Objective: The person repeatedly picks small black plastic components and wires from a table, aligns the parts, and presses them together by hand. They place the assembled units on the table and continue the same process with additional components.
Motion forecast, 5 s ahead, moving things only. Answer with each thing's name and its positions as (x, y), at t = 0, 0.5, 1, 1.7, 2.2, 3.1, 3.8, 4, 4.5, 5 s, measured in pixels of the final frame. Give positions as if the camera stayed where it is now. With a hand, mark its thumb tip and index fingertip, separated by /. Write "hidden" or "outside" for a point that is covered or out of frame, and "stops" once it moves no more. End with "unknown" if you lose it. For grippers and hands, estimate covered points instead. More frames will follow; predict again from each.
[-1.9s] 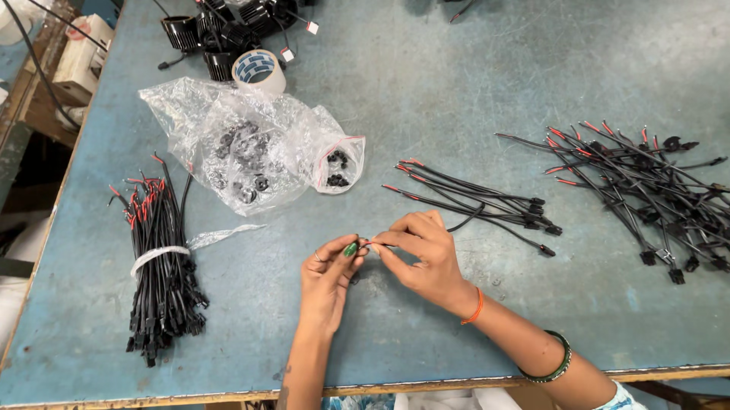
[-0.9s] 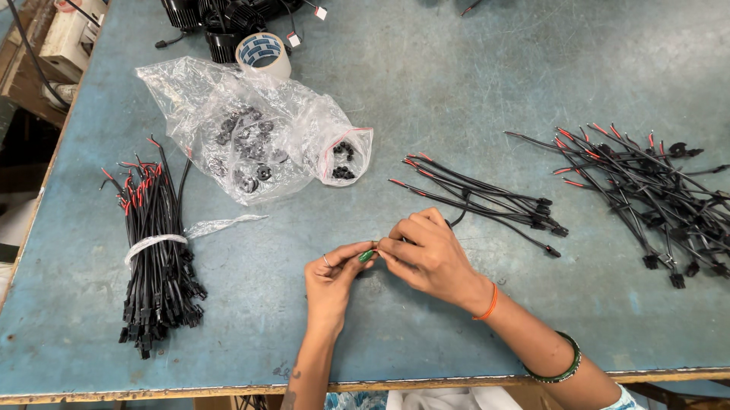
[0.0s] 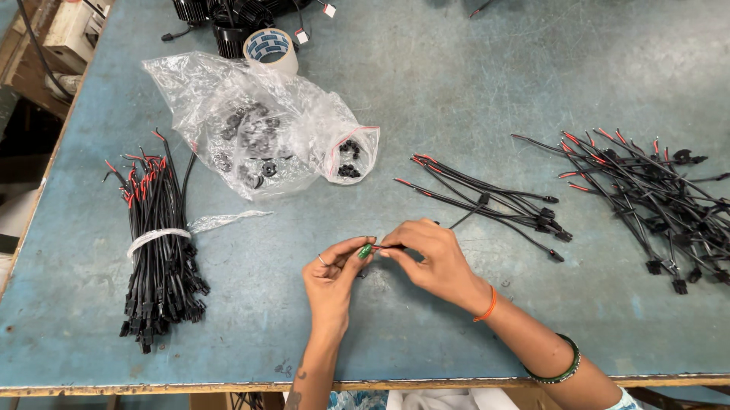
black cable with connector: (443, 231) (431, 234) (433, 235) (420, 251) (395, 249) hidden hidden hidden hidden hidden
black cable with connector: hidden hidden hidden hidden hidden hidden (453, 219) (430, 234) (406, 248) (405, 250)
black plastic disc: (362, 273) (362, 273) (362, 273) (362, 273) (362, 273) (362, 273) (375, 262) (377, 262) (361, 254) (368, 254)
left hand: (363, 250)/(365, 237) (370, 257)/(370, 248) (366, 251)/(373, 246) (375, 251)/(378, 252) (341, 242)/(343, 245) (345, 251)/(345, 246) (379, 266)/(373, 261) (377, 263)/(377, 256) (363, 255)/(362, 248) (365, 256)/(367, 246)
right hand: (381, 254)/(383, 246) (385, 255)/(380, 249) (380, 257)/(378, 245) (395, 257)/(396, 250) (396, 252)/(400, 247) (518, 189)/(526, 178) (440, 215)/(432, 204) (420, 233)/(412, 223) (378, 258)/(374, 254) (372, 256)/(372, 251)

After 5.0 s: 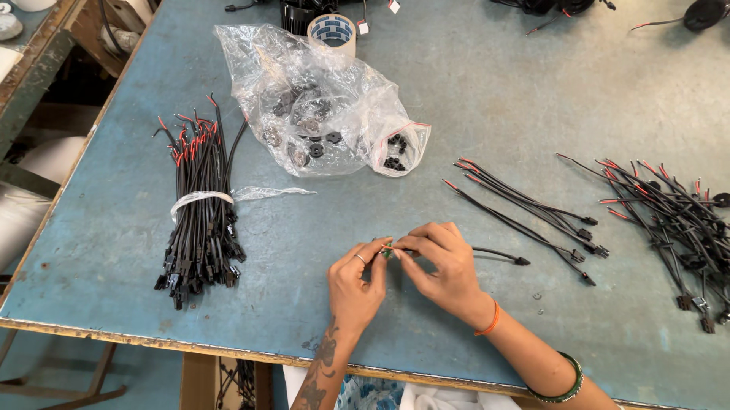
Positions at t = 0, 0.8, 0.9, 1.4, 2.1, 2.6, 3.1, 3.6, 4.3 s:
black cable with connector: (459, 249) (464, 245) (462, 245) (441, 242) (437, 243) (425, 249) (420, 256) stops
black plastic disc: (383, 251) (387, 240) (384, 239) (369, 234) (358, 230) (359, 227) (357, 234) (371, 235) (376, 237)
left hand: (382, 252)/(388, 236) (393, 250)/(383, 233) (390, 249)/(380, 233) (377, 247)/(369, 231) (368, 243)/(362, 228) (355, 250)/(353, 228) (341, 228)/(347, 228) (347, 245)/(346, 235) (350, 260)/(343, 242)
right hand: (397, 253)/(399, 244) (400, 250)/(404, 241) (398, 251)/(400, 242) (387, 251)/(386, 238) (373, 245)/(371, 233) (365, 240)/(367, 214) (366, 247)/(370, 238) (378, 255)/(376, 247) (382, 248)/(379, 242)

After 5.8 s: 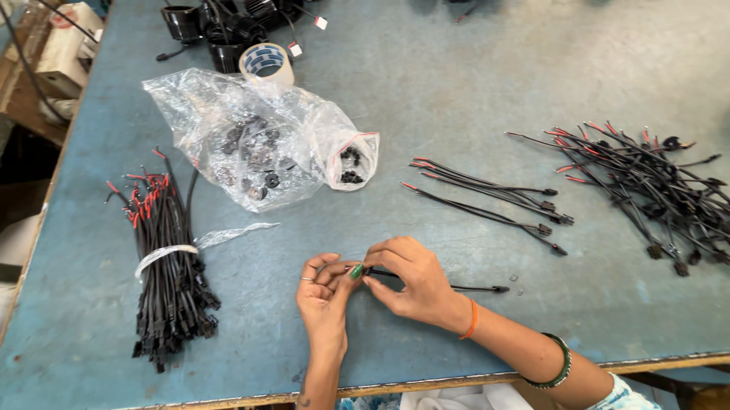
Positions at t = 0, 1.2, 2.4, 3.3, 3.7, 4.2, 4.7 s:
black cable with connector: (424, 282) (469, 248) (433, 246) (445, 249) (440, 249) (435, 252) (421, 272)
black plastic disc: (366, 270) (504, 245) (454, 238) (462, 242) (455, 243) (453, 243) hidden
small black plastic grommet: hidden hidden (364, 256) (384, 261) (380, 261) (385, 263) hidden
left hand: (353, 271)/(337, 257) (394, 166)/(401, 152) (356, 264)/(356, 254) (375, 268)/(376, 260) (373, 268)/(375, 258) (371, 271)/(372, 261) (353, 269)/(356, 271)
right hand: (368, 281)/(368, 266) (431, 243)/(431, 237) (387, 259)/(386, 249) (393, 261)/(393, 253) (393, 265)/(385, 259) (392, 272)/(382, 257) (388, 274)/(390, 264)

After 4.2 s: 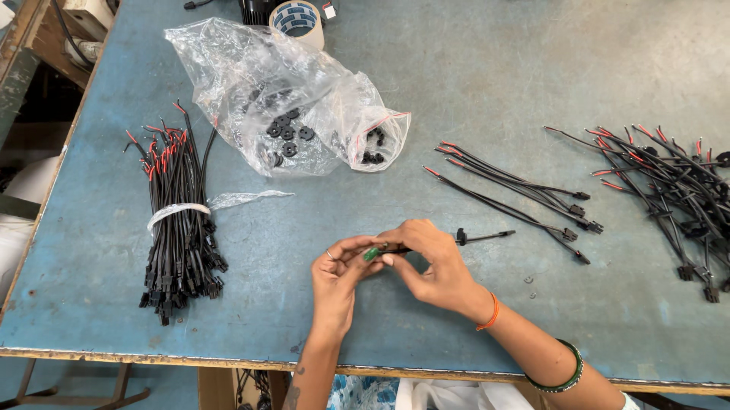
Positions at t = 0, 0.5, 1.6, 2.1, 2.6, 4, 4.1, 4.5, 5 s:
black cable with connector: (439, 244) (422, 264) outside stops
large clear plastic bag: (262, 98) (262, 98) (262, 98) (262, 98) (262, 98) (265, 45) (252, 23) (239, 109) (410, 256)
left hand: (366, 255)/(369, 244) (347, 251)/(350, 252) (376, 181)/(382, 170) (402, 155)/(396, 141) (268, 28)/(255, 1) (254, 98)/(261, 105) (264, 102)/(264, 117) (146, 204)/(130, 203) (402, 306)/(363, 281)
right hand: (388, 260)/(379, 242) (384, 262)/(387, 251) (532, 197)/(535, 188) (506, 188)/(506, 182) (488, 195)/(488, 190) (463, 218)/(461, 203) (462, 217)/(460, 202) (443, 243)/(481, 159) (454, 288)/(437, 265)

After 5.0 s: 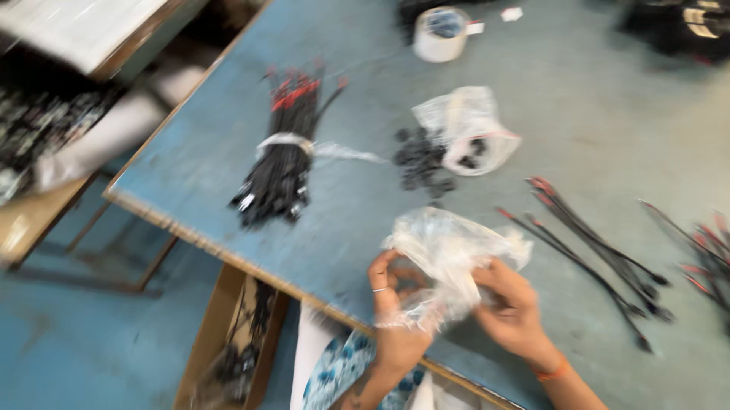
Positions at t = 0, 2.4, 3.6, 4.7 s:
large clear plastic bag: (445, 264) (193, 277) hidden hidden
left hand: (435, 290)/(410, 255) (314, 300)/(304, 298) (356, 236)/(362, 220) (434, 221)/(432, 208)

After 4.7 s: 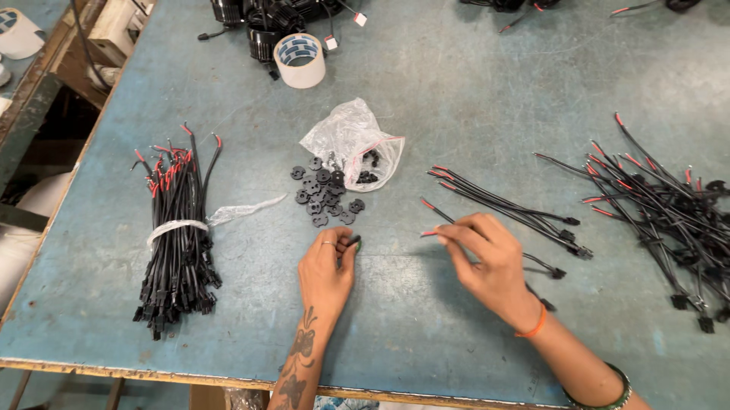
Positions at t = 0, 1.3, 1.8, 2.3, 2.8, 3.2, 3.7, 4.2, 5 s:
black cable with connector: (496, 248) (478, 267) (478, 269) (474, 271) (469, 271) (465, 271) (470, 278) (468, 289) (475, 290)
black plastic disc: (352, 240) (397, 278) (397, 274) (396, 285) (402, 269) (396, 270) (404, 278) (405, 279) (414, 286)
left hand: (355, 245)/(348, 235) (398, 286)/(396, 264) (398, 287)/(393, 262) (404, 292)/(391, 271) (387, 284)/(376, 256) (386, 281)/(394, 281) (395, 285)/(397, 290) (394, 291)/(396, 274) (402, 297)/(406, 283)
right hand: (447, 238)/(442, 228) (409, 283)/(410, 275) (409, 286)/(409, 278) (416, 294)/(406, 283) (416, 277)/(415, 258) (412, 282)/(413, 269) (415, 286)/(414, 280) (412, 285)/(407, 282) (420, 289)/(427, 272)

